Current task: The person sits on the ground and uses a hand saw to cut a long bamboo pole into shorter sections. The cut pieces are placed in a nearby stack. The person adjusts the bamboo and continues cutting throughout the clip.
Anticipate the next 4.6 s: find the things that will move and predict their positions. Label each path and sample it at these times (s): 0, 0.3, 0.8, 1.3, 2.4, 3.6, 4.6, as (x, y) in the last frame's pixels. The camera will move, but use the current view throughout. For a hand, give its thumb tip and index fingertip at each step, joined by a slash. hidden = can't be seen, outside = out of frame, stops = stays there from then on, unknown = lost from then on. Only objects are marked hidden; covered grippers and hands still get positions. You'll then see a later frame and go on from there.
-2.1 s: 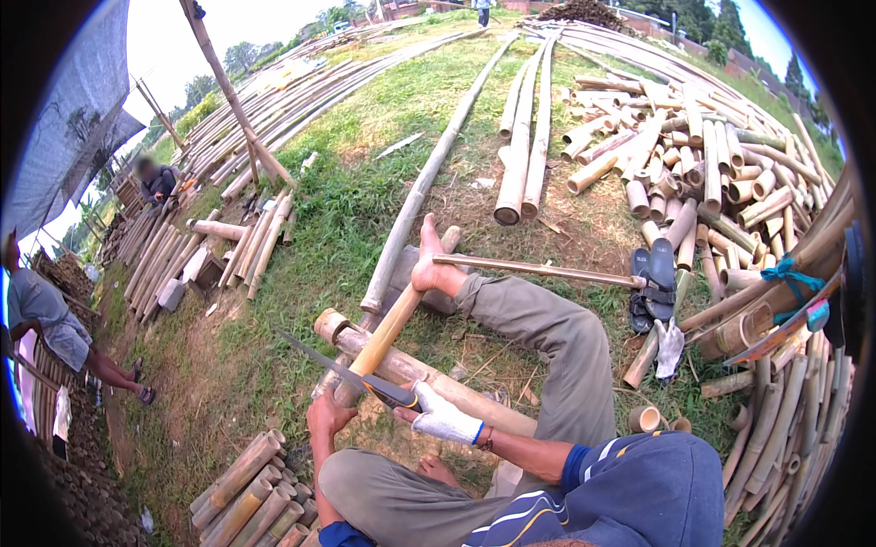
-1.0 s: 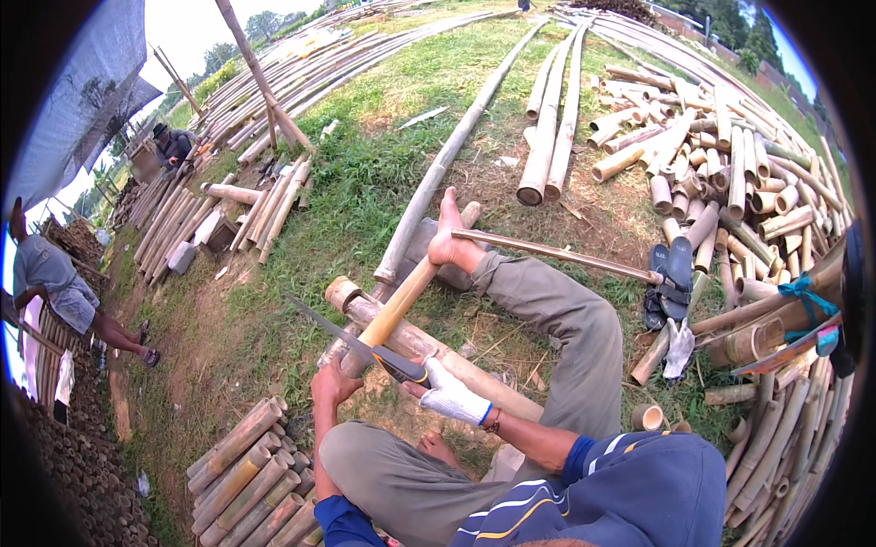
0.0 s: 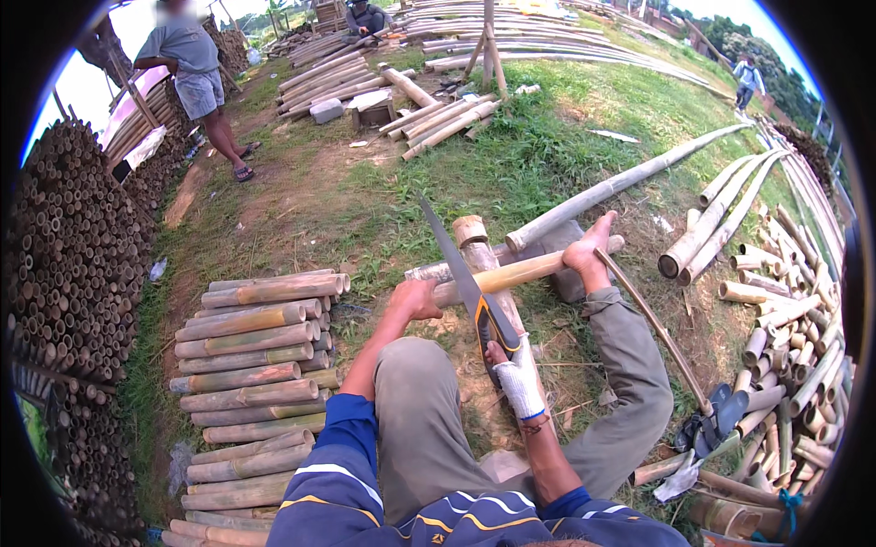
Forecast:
hand saw with black and orange handle: (474, 295) (472, 294) (471, 292) (467, 291) (485, 331) (472, 306) (464, 268)
right hand: (490, 344)/(500, 330) (488, 344)/(500, 330) (489, 344)/(502, 329) (484, 344)/(498, 325) (498, 388)/(509, 358) (488, 361)/(497, 333) (471, 313)/(481, 293)

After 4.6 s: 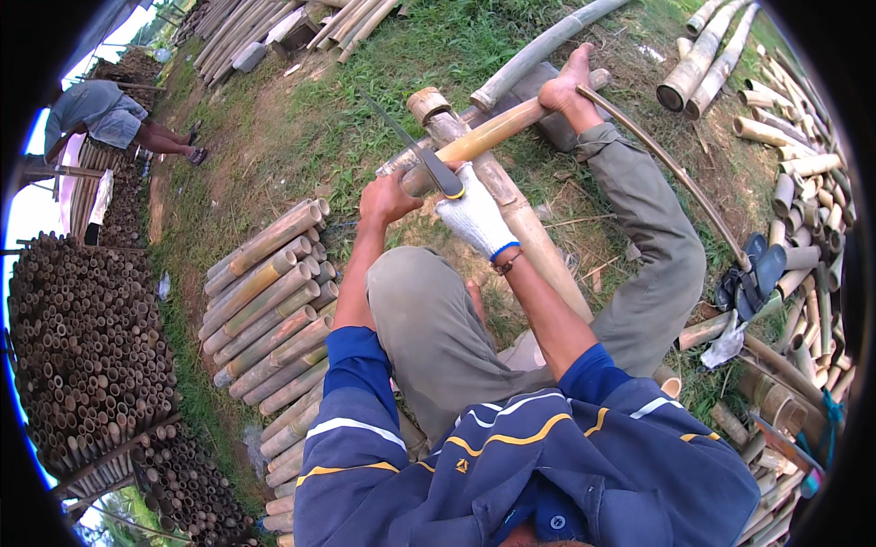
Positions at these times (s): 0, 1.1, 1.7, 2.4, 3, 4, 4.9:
hand saw with black and orange handle: (415, 150) (448, 189) (444, 186) (444, 176) (430, 172) (500, 262) (428, 172)
right hand: (441, 195)/(445, 170) (484, 243)/(483, 212) (482, 238)/(481, 205) (482, 227)/(483, 201) (464, 206)/(465, 171) (550, 332)/(552, 294) (462, 221)/(463, 190)

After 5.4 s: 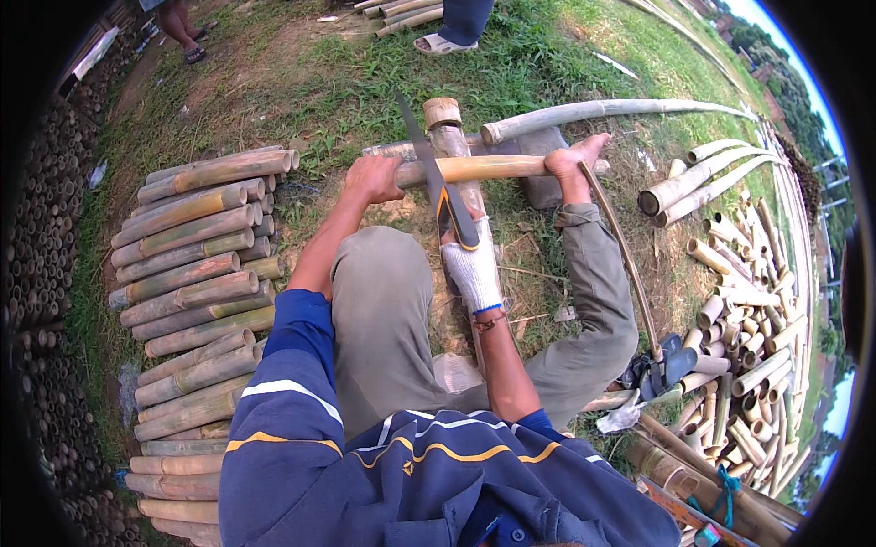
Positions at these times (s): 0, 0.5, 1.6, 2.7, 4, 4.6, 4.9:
hand saw with black and orange handle: (438, 185) (453, 259) (465, 301) (432, 182) (430, 185) (432, 185) (452, 276)
right hand: (448, 233)/(459, 207) (474, 327)/(482, 297) (485, 377)/(496, 348) (437, 245)/(452, 218) (432, 246)/(446, 220) (433, 250)/(448, 223) (470, 350)/(478, 317)

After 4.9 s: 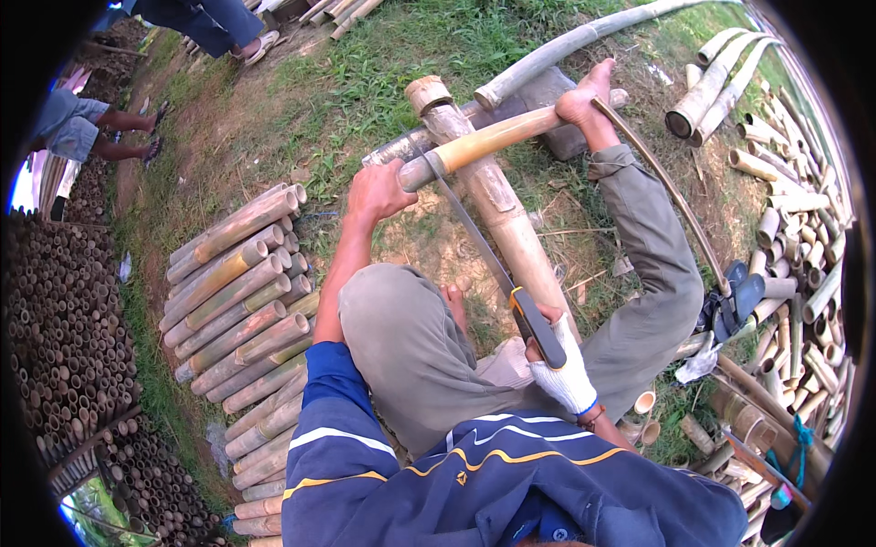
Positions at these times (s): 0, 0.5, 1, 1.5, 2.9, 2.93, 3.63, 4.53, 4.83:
hand saw with black and orange handle: (495, 268) (494, 267) (440, 168) (443, 173) (453, 184) (454, 184) (483, 234) (468, 212) (466, 216)
yellowish bamboo pole with a grey end: (502, 134) (499, 134) (509, 132) (509, 132) (520, 134) (521, 134) (504, 136) (520, 130) (502, 137)
left hand: (411, 192)/(397, 170) (410, 194)/(398, 169) (412, 187)/(399, 162) (415, 189)/(401, 166) (415, 193)/(402, 170) (413, 195)/(400, 172) (432, 185)/(420, 166) (423, 194)/(409, 159) (377, 152)/(364, 129)
right hand: (530, 342)/(532, 306) (526, 339)/(528, 301) (463, 233)/(470, 200) (465, 241)/(472, 206) (467, 245)/(473, 211) (466, 247)/(471, 212) (520, 301)/(520, 268) (496, 285)/(498, 254) (492, 286)/(496, 254)

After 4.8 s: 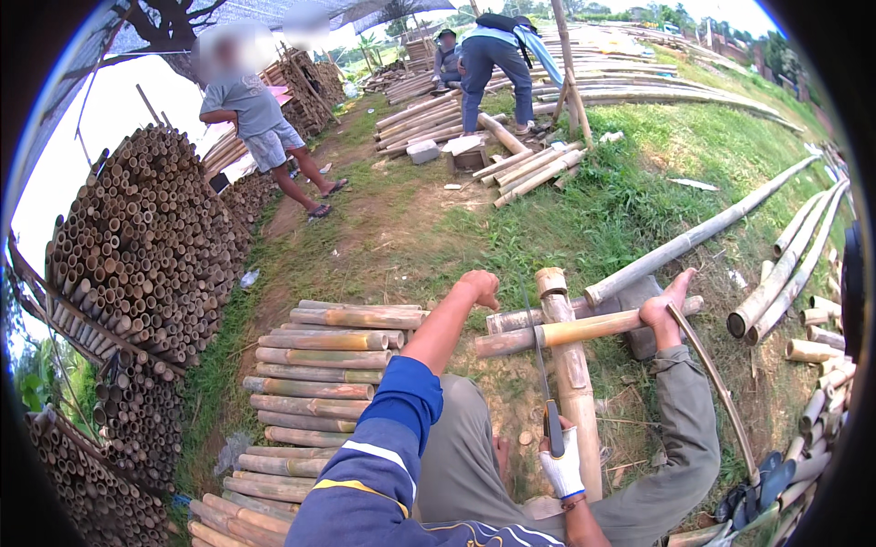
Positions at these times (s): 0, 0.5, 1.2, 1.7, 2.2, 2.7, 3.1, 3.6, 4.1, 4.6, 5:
left hand: (498, 315)/(494, 294) (500, 331)/(495, 327) (513, 333)/(499, 329) (514, 334)/(503, 329) (512, 338)/(498, 331) stops

